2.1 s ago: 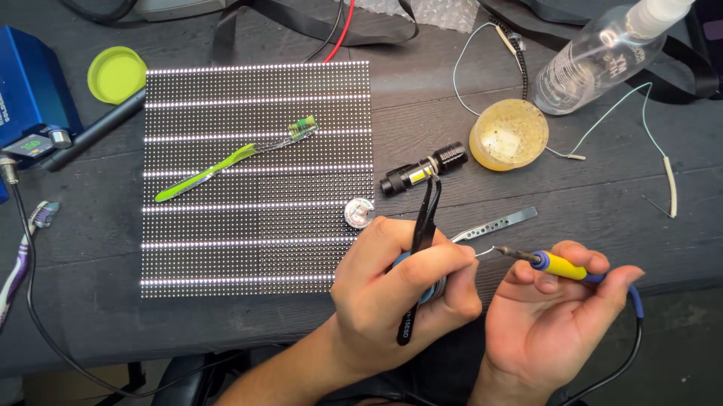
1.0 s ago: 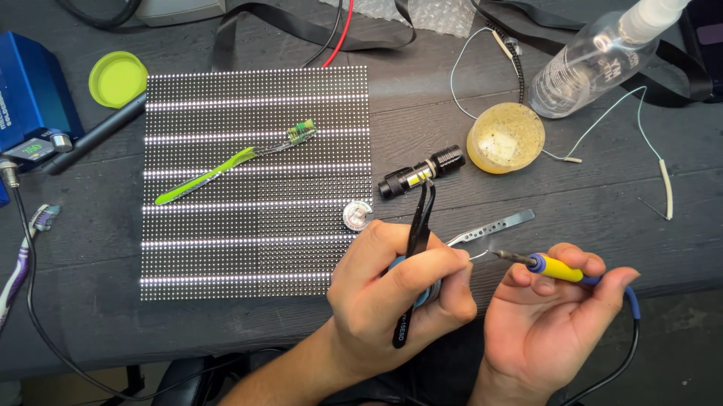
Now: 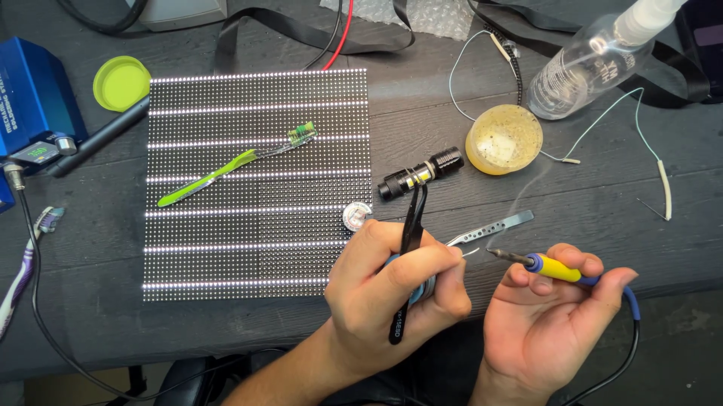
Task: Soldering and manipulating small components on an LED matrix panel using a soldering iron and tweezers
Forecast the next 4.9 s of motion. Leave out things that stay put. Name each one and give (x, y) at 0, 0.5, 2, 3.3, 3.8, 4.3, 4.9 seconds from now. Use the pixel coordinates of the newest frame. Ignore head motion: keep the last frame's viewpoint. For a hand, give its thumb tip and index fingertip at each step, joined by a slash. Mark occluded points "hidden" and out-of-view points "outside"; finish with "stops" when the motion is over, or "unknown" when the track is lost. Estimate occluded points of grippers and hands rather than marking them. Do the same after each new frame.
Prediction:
yellow-handled soldering iron: (548, 266) (551, 268) (439, 310) (405, 367) stops
black tweezers: (408, 262) (413, 232) (341, 251) (369, 232) stops
blue solder wire spool: (412, 279) (417, 244) (427, 217) stops
left hand: (450, 250)/(452, 256) (451, 238)/(442, 236) (359, 245)/(353, 237) (378, 233)/(370, 229) stops
right hand: (628, 280)/(589, 275) (636, 286)/(596, 280) (485, 359)/(461, 320) (426, 392)/(403, 367) (420, 397)/(399, 365) (420, 394)/(403, 358) (419, 395)/(404, 359)

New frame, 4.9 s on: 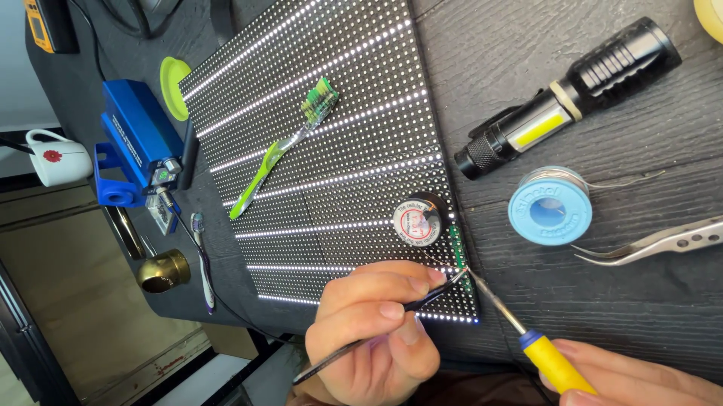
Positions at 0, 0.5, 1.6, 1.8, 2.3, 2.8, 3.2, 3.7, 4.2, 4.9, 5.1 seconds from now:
black tweezers: (385, 319) (386, 320) (389, 320) (389, 320) (389, 321) (387, 322) (389, 321) (406, 334) stops
left hand: (406, 315)/(389, 314) (406, 314)/(389, 314) (411, 314)/(394, 315) (409, 314)/(393, 316) (410, 313)/(392, 317) (411, 315)/(393, 320) (412, 316)/(396, 314) (420, 327)/(405, 319) (419, 329)/(401, 308) stops
right hand: outside/(557, 347) (571, 401)/(549, 350) (573, 403)/(552, 353) (574, 405)/(558, 349) (575, 404)/(554, 351) (574, 401)/(553, 352) outside/(548, 369) (580, 405)/(556, 357) (586, 405)/(557, 358) (590, 401)/(560, 358) (588, 395)/(555, 362)

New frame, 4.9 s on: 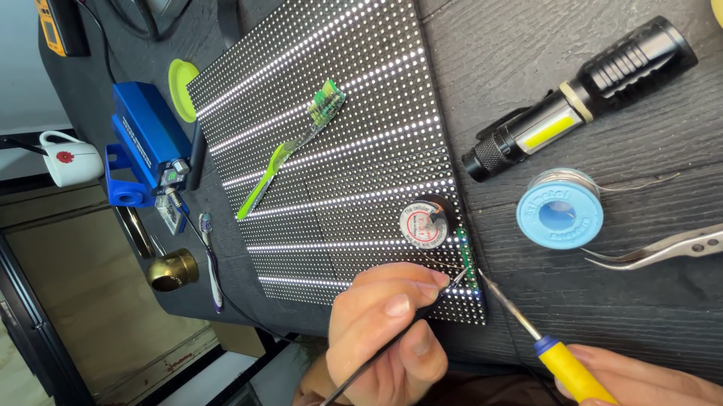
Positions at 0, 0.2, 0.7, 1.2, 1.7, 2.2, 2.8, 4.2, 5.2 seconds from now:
yellow-handled soldering iron: (565, 365) (563, 366) (558, 366) (556, 363) (554, 363) (552, 363) (551, 364) stops
right hand: (596, 405)/(565, 360) (594, 398)/(561, 364) (589, 399)/(555, 366) outside/(564, 355) outside/(563, 356) outside/(560, 360) outside/(559, 360) outside/(558, 365) outside/(553, 373)

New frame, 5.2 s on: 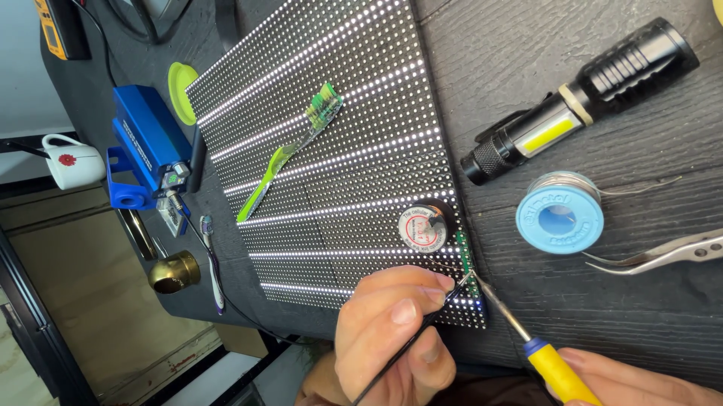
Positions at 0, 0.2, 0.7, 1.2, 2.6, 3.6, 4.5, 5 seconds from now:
yellow-handled soldering iron: (554, 368) (554, 368) (559, 369) (561, 368) (574, 362) (580, 358) (585, 357) (588, 358)
black tweezers: (411, 339) (411, 342) (411, 342) (412, 340) (397, 342) (379, 346) stops
left hand: (422, 338)/(405, 315) (421, 340)/(405, 313) (422, 339)/(404, 313) (424, 340)/(407, 312) (410, 338)/(397, 312) (399, 336)/(383, 312) stops
right hand: outside/(558, 372) outside/(550, 376) (602, 405)/(556, 374) outside/(560, 372) (597, 390)/(561, 379) (594, 395)/(584, 398) (605, 395)/(571, 355) (612, 397)/(581, 358)

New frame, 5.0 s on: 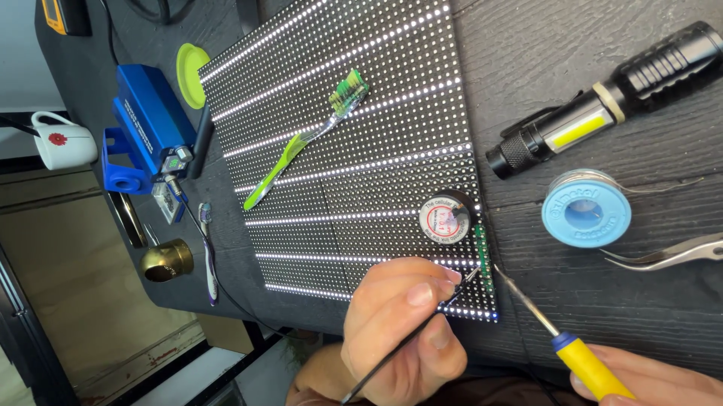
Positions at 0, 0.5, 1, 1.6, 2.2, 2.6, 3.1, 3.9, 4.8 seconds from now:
yellow-handled soldering iron: (582, 362) (583, 365) (582, 365) (579, 365) (576, 365) (575, 364) (573, 364) (571, 366) (568, 367)
black tweezers: (413, 333) (420, 336) (416, 334) (427, 334) stops
left hand: (434, 325)/(422, 299) (438, 331)/(426, 305) (438, 331)/(420, 305) (443, 333)/(427, 308) (447, 328)/(431, 305) stops
right hand: (605, 400)/(574, 363) (604, 400)/(575, 385) (598, 401)/(579, 382) (600, 401)/(576, 396) (598, 401)/(568, 377) (595, 404)/(562, 364) (597, 403)/(568, 355) (590, 402)/(561, 372) (594, 405)/(565, 362)

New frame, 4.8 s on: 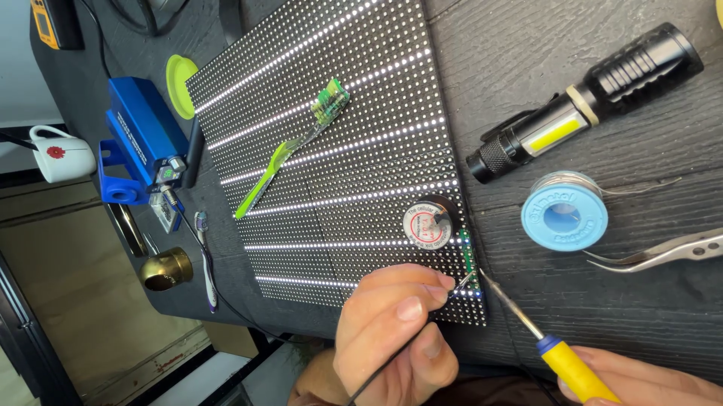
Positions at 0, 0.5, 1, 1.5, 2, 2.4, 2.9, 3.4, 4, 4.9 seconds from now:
yellow-handled soldering iron: (567, 364) (562, 365) (563, 364) (564, 363) (562, 365) (563, 366) (562, 368) (553, 369) (546, 370) (543, 369)
black tweezers: (410, 339) (406, 339) (397, 343) (398, 343) (394, 343) (393, 344) (403, 343) (434, 347) stops
left hand: (425, 335)/(410, 314) (425, 337)/(404, 312) (418, 335)/(400, 315) (418, 338)/(403, 315) (412, 338)/(397, 315) (412, 337)/(394, 317) (417, 343)/(391, 312) (441, 356)/(409, 325) (448, 358)/(419, 327) (444, 354)/(417, 326)
right hand: (594, 403)/(565, 359) (587, 403)/(558, 369) (586, 402)/(559, 375) (587, 401)/(559, 368) (589, 403)/(560, 370) (592, 403)/(561, 366) (595, 405)/(560, 366) (588, 403)/(545, 374) outside/(527, 383) outside/(523, 387)

